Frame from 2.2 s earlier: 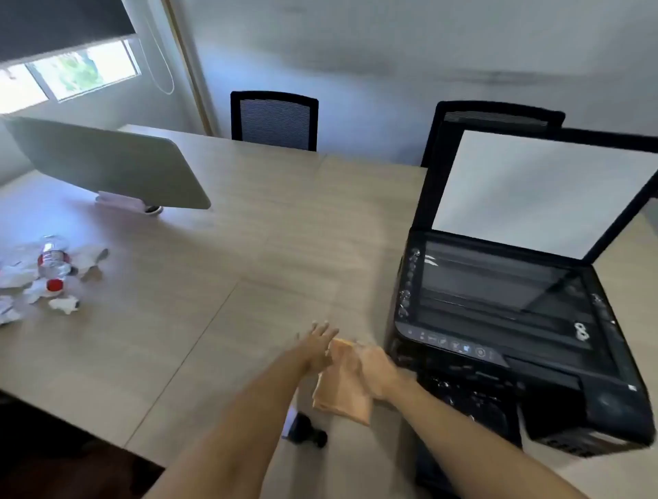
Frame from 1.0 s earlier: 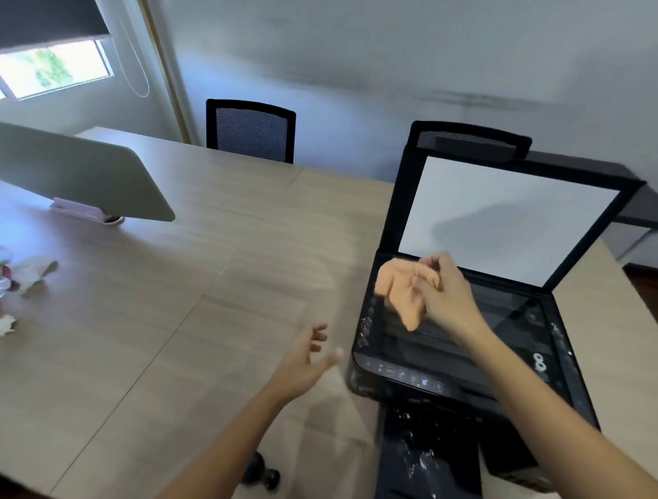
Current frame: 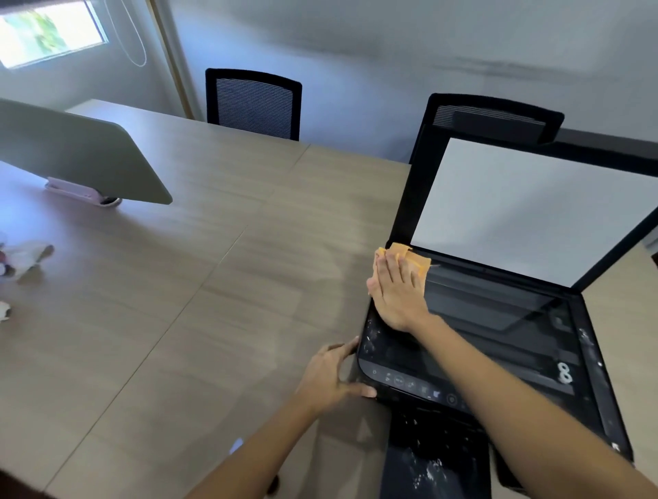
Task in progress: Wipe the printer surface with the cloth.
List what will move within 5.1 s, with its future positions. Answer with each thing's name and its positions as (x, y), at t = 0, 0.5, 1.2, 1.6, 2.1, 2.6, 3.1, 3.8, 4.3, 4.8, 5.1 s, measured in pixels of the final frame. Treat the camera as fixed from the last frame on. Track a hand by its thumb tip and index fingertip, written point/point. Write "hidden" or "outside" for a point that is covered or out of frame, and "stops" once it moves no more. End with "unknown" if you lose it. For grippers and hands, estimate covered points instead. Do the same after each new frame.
orange cloth: (405, 268) (388, 303) (415, 320) (417, 323) (520, 384) (522, 387) (544, 409) (610, 352) (592, 326) (588, 312) (636, 406)
left hand: (377, 392)/(361, 337) (377, 394)/(359, 344) (380, 392)/(361, 346) (384, 395)/(361, 351) (380, 395)/(361, 352) (383, 371)/(364, 330) (370, 313)/(374, 329) (382, 314)/(369, 321) stops
right hand: (372, 280)/(382, 255) (363, 316)/(370, 285) (380, 333)/(395, 303) (376, 332)/(395, 304) (475, 382)/(495, 356) (475, 385)/(498, 356) (531, 423)/(512, 417) (586, 370)/(581, 341) (578, 334)/(588, 308) (573, 323)/(583, 296) (646, 436)/(624, 390)

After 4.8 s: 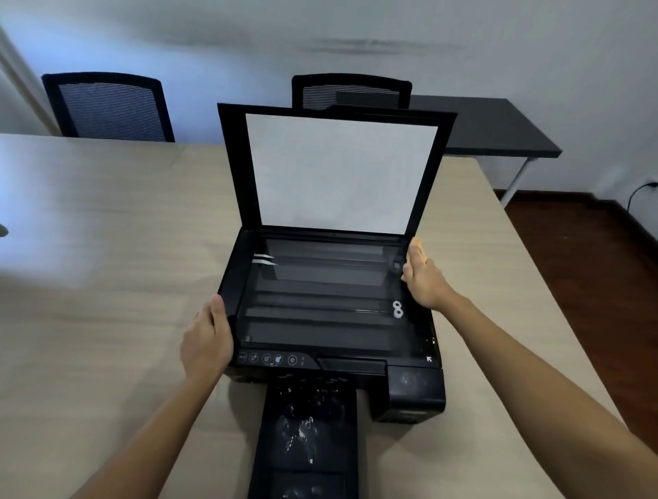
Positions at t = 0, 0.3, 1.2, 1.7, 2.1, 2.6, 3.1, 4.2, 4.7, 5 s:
orange cloth: (416, 252) (437, 321) (438, 340) (416, 358) (387, 362) (397, 273) (404, 252) (167, 465) (231, 412) (257, 390)
left hand: (215, 297)/(220, 306) (213, 297)/(218, 304) (214, 297)/(217, 306) (215, 296)/(217, 306) (215, 297)/(218, 303) (215, 298)/(218, 303) (217, 298)/(219, 304) (153, 421)/(209, 401) unknown
right hand: (406, 264)/(413, 239) (444, 343)/(429, 310) (418, 362)/(420, 333) (404, 364)/(412, 334) (383, 364)/(388, 336) (393, 275)/(410, 254) (401, 254)/(425, 242) (157, 435)/(172, 390) unknown

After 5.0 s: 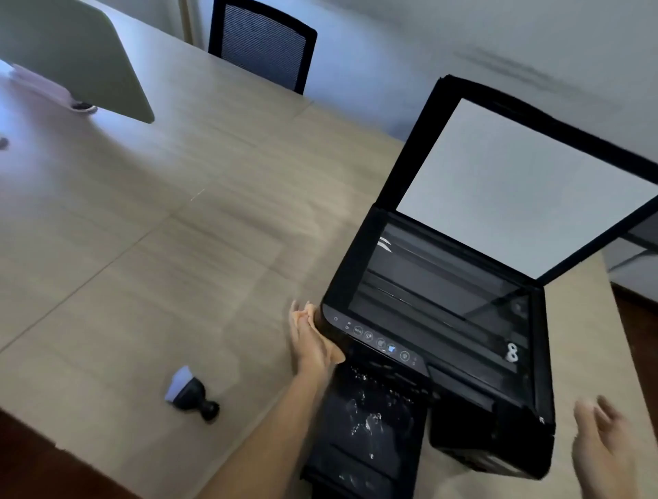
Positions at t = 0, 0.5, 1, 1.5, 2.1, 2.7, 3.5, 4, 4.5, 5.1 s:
orange cloth: (365, 370) (386, 356) (323, 318) (356, 346) (361, 402) (307, 391) (440, 397) (321, 330) (377, 348) (314, 307)
right hand: outside (549, 386)/(546, 381) (548, 388)/(544, 380) (555, 393)/(555, 383) (385, 434)/(366, 409) (488, 374)/(483, 367) (546, 391)/(549, 373) (540, 388)/(548, 371) (542, 388)/(548, 371) (545, 388)/(547, 372)

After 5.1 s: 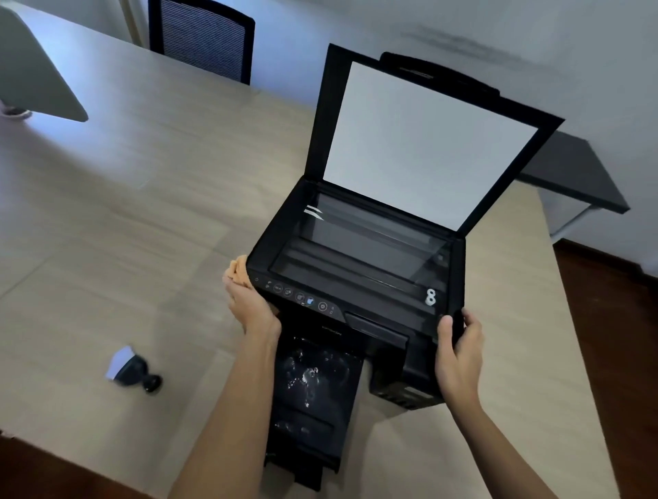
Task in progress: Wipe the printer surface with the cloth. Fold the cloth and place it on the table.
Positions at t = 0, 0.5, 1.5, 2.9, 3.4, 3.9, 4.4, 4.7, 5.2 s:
orange cloth: (240, 273) (367, 347) (375, 369) (390, 407) (375, 426) (227, 313) (137, 245) (97, 245) (94, 226)
left hand: (230, 270)/(248, 262) (380, 355)/(361, 333) (379, 365)/(387, 364) (371, 379)/(386, 387) (372, 399)/(385, 398) (211, 287)/(199, 287) (59, 246)/(61, 231) (62, 248)/(102, 220) (8, 217)/(40, 204)
right hand: (449, 320)/(461, 310) (448, 320)/(462, 309) (450, 321)/(462, 308) (458, 320)/(463, 308) (458, 338)/(464, 319) (256, 319)/(259, 302) (179, 210)/(171, 214) (106, 185)/(94, 157) (170, 258)/(167, 256)

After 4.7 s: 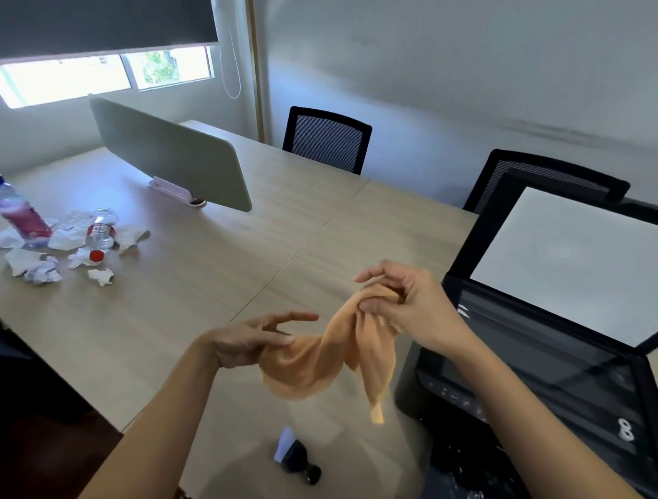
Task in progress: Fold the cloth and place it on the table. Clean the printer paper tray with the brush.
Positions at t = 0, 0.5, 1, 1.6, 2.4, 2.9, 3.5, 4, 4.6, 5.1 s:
orange cloth: (334, 350) (308, 324) (301, 404) (312, 404) (305, 388) (285, 378) (309, 384) stops
small black brush with pale bristles: (294, 456) (294, 456) (294, 456) (294, 456) (294, 456) (294, 456) (294, 456) (378, 475) outside outside
left hand: (297, 346)/(319, 320) (258, 314)/(266, 300) (246, 382)/(266, 356) (257, 367)/(276, 342) (282, 344)/(286, 352) (259, 359)/(267, 346) (291, 402)/(301, 366) (329, 407)/(329, 402) outside outside
right hand: (360, 305)/(356, 284) (362, 357)/(360, 355) (357, 402)/(358, 389) (365, 423)/(369, 428) (336, 380)/(347, 357) (301, 414)/(293, 396) (309, 428)/(319, 413) (391, 485)/(398, 485) outside outside

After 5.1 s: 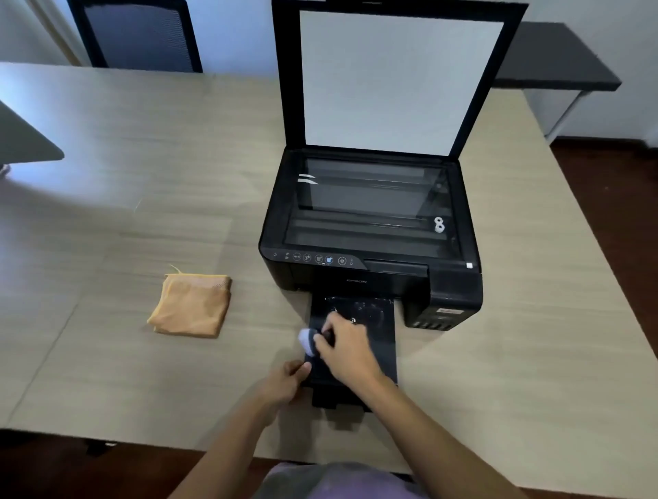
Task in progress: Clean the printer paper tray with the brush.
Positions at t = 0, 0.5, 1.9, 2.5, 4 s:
small black brush with pale bristles: (317, 341) (302, 312) (379, 306) (353, 360) (342, 311)
right hand: (320, 337)/(328, 341) (309, 312)/(316, 315) (380, 307)/(390, 309) (362, 354)/(366, 357) (345, 310)/(349, 314)

